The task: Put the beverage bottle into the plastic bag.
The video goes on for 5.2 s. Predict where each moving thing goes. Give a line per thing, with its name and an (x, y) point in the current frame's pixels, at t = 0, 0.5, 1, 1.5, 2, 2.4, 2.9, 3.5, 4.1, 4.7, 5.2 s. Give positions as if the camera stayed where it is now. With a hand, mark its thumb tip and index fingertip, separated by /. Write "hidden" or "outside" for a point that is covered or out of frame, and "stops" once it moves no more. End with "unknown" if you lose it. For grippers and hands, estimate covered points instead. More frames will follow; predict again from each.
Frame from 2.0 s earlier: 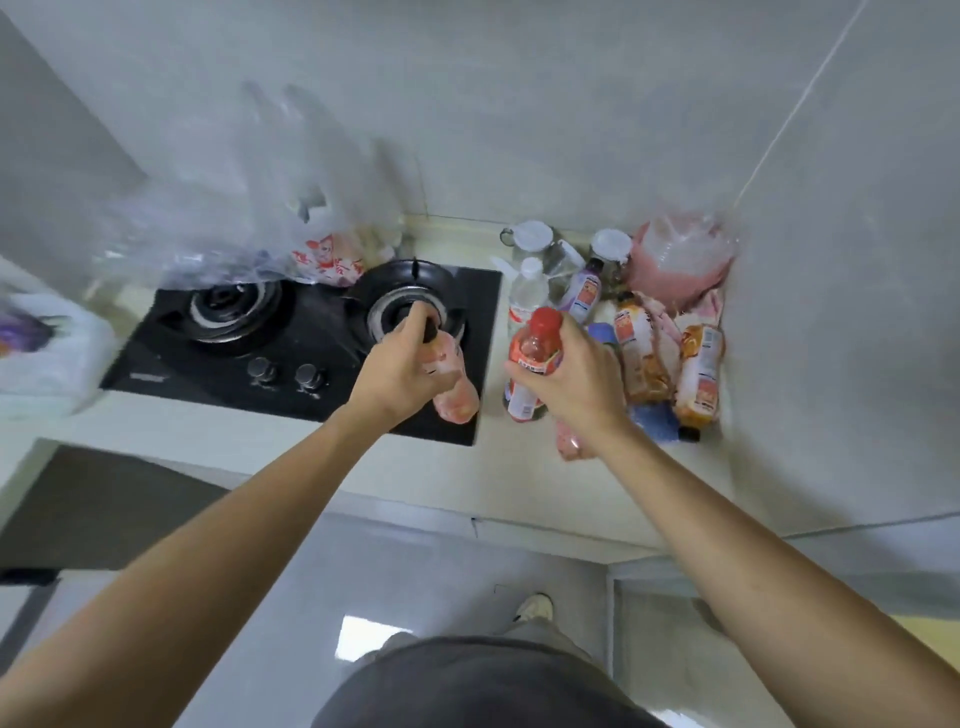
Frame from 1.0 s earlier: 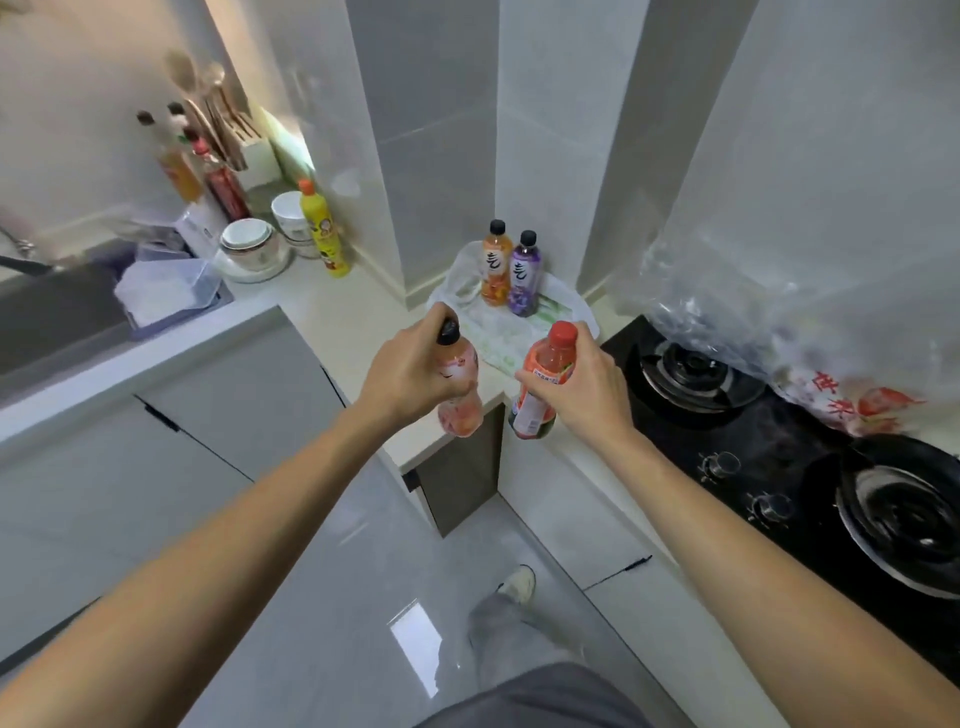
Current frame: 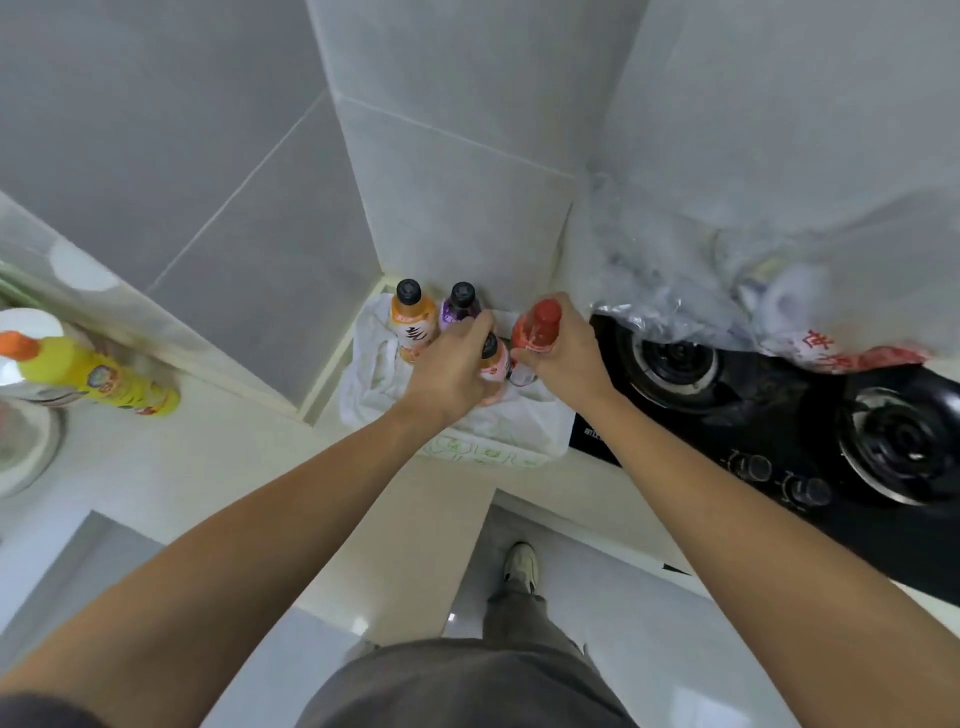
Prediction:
pale peach drink bottle with black cap: (492, 366) (490, 370) (493, 370) (494, 388) (487, 378) stops
red-capped drink bottle: (534, 336) (522, 330) (510, 323) (516, 328) stops
white plastic bag with green print: (465, 413) (465, 413) (465, 413) (465, 413) (486, 417) (493, 399) (495, 403) (478, 410) (476, 411) (445, 388) (445, 388)
left hand: (498, 385)/(485, 339) (500, 390)/(488, 348) (503, 389)/(492, 344) (524, 353)/(533, 294) (509, 343)/(524, 308) (509, 346)/(522, 312) (515, 362)/(518, 303) (467, 438)/(459, 406) (416, 439)/(399, 419) (629, 514)/(626, 458) outside
right hand: (511, 358)/(533, 318) (507, 340)/(523, 303) (507, 335)/(510, 301) (544, 383)/(545, 365) (570, 380)/(571, 391) (643, 388)/(629, 361) (618, 406)/(617, 366) (535, 443)/(530, 447) (528, 453)/(539, 419) (682, 527)/(707, 494) outside

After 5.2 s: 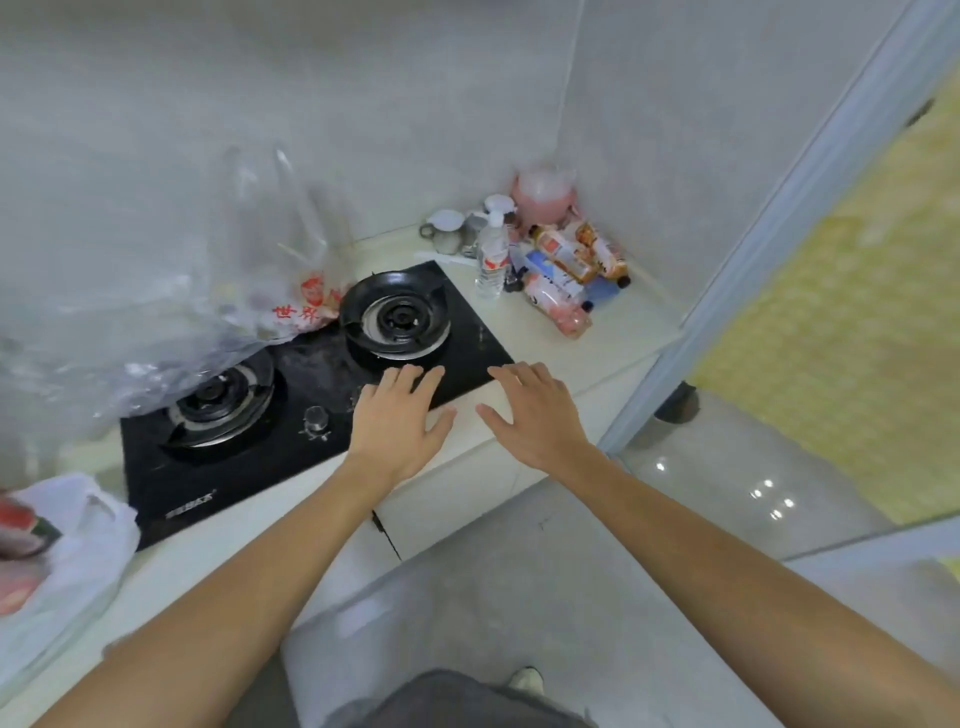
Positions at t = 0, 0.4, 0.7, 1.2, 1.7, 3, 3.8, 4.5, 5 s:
clear water bottle with white cap: (492, 255) (492, 255) (492, 255) (492, 255) (488, 254) (338, 470) outside outside outside
pink drink bottle with black cap: (554, 303) (554, 303) (554, 303) (554, 303) (542, 310) (395, 377) outside outside outside
left hand: (450, 409)/(435, 373) (542, 352)/(525, 322) (529, 301)/(511, 280) (514, 258)/(484, 229) (512, 252)/(488, 238) (381, 431)/(316, 439) outside outside outside
right hand: (482, 402)/(494, 368) (583, 353)/(592, 327) (573, 315)/(581, 295) (538, 295)/(546, 275) (531, 304)/(530, 278) (403, 395)/(368, 348) outside outside outside

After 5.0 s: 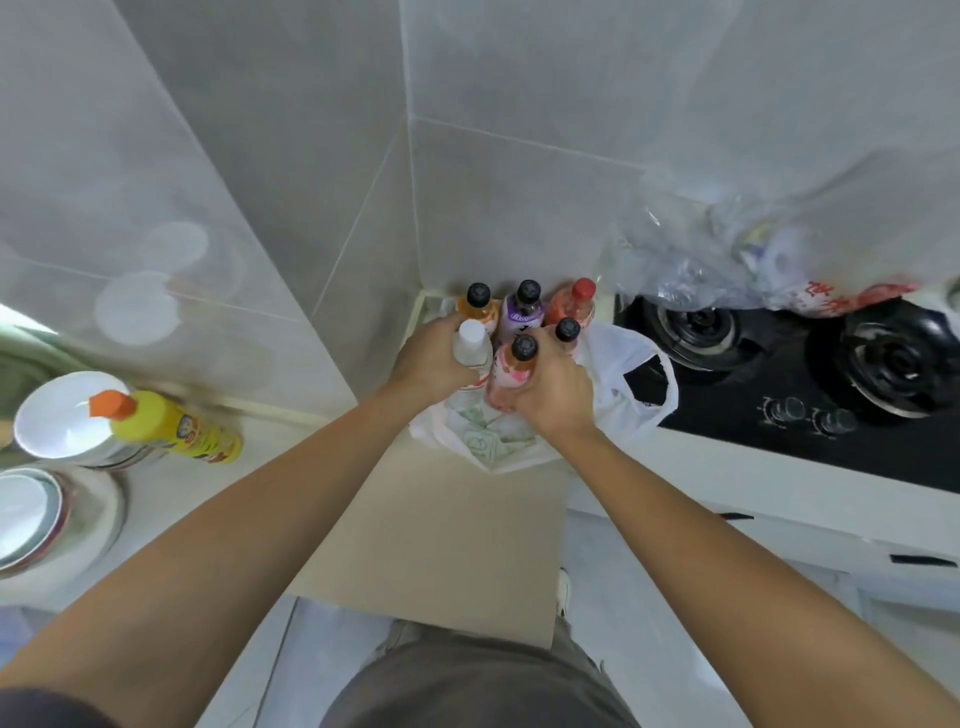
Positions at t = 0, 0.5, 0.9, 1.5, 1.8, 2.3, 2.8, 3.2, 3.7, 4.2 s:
left hand: (483, 373)/(479, 332) (483, 373)/(485, 329) (487, 357)/(477, 319) (775, 429)/(748, 366) outside outside outside outside outside outside
right hand: (494, 398)/(520, 352) (494, 389)/(516, 338) (514, 367)/(534, 329) (767, 449)/(801, 402) outside outside outside outside outside outside

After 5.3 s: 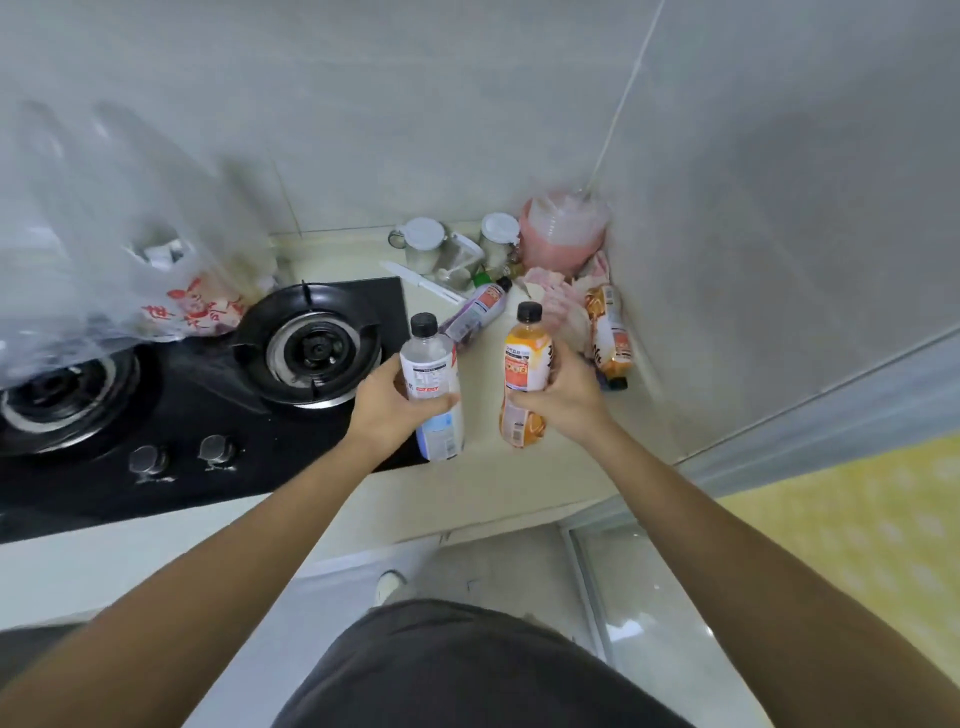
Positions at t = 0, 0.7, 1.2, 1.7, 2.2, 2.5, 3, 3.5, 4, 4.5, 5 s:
blue and white label bottle: (432, 389) outside outside outside outside outside outside stops
orange drink bottle with black cap: (525, 375) (81, 632) outside outside outside outside outside outside stops
left hand: (454, 405)/(434, 371) outside outside outside outside outside outside outside outside outside/(37, 585) (384, 472)/(386, 417)
right hand: (508, 401)/(530, 360) (60, 714)/(66, 622) outside outside outside outside outside outside outside (152, 692)/(217, 611) (480, 496)/(514, 459)

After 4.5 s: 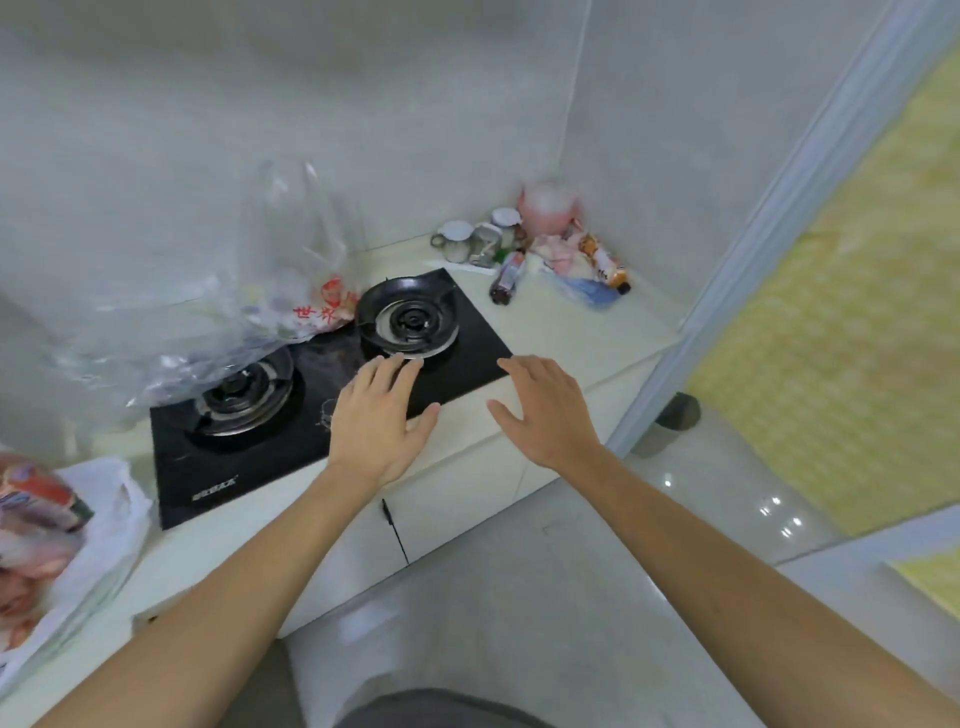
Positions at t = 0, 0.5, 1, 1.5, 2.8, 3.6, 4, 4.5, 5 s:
purple drink bottle with black cap: (509, 276) (509, 276) (509, 276) (509, 273) (491, 260) (269, 577) outside outside outside
orange drink bottle with black cap: (605, 264) (605, 264) (605, 264) (599, 259) (540, 242) (318, 488) (128, 667) outside outside
left hand: (434, 405)/(413, 366) (531, 325)/(516, 300) (538, 270)/(527, 260) (525, 274)/(506, 260) (523, 257)/(491, 242) (310, 539)/(247, 581) outside outside outside
right hand: (494, 398)/(504, 362) (590, 323)/(599, 303) (605, 278)/(613, 261) (597, 275)/(612, 248) (546, 239)/(547, 217) (329, 497)/(304, 462) (118, 706)/(84, 649) outside outside

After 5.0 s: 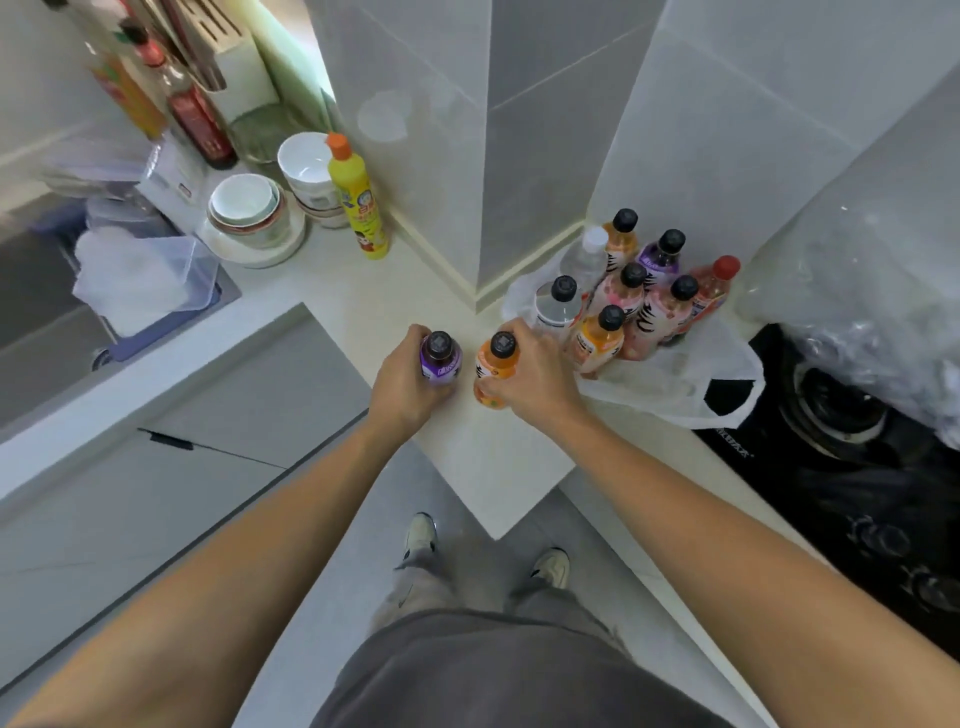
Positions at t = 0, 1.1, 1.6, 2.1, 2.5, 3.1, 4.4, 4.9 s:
white plastic bag with green print: (645, 372) (645, 372) (642, 370) (647, 381) (668, 378) (716, 382) stops
purple drink bottle with black cap: (439, 359) (429, 323) (429, 323) (429, 323) (429, 323) (429, 323) (534, 354) (664, 350)
orange drink bottle with black cap: (497, 368) (474, 336) (474, 336) (474, 336) (474, 336) (474, 336) (606, 370) (732, 340)
left hand: (457, 386)/(435, 351) (514, 422)/(501, 408) (642, 427)/(645, 402) (633, 427)/(619, 433) (622, 420)/(610, 428) (525, 401)/(523, 381) (557, 374)/(549, 317) (681, 373)/(689, 314)
right hand: (484, 387)/(501, 346) (594, 419)/(605, 385) (716, 442)/(702, 439) (725, 420)/(699, 411) (719, 419)/(724, 405) (594, 407)/(586, 368) (581, 371)/(618, 350) (716, 343)/(753, 326)

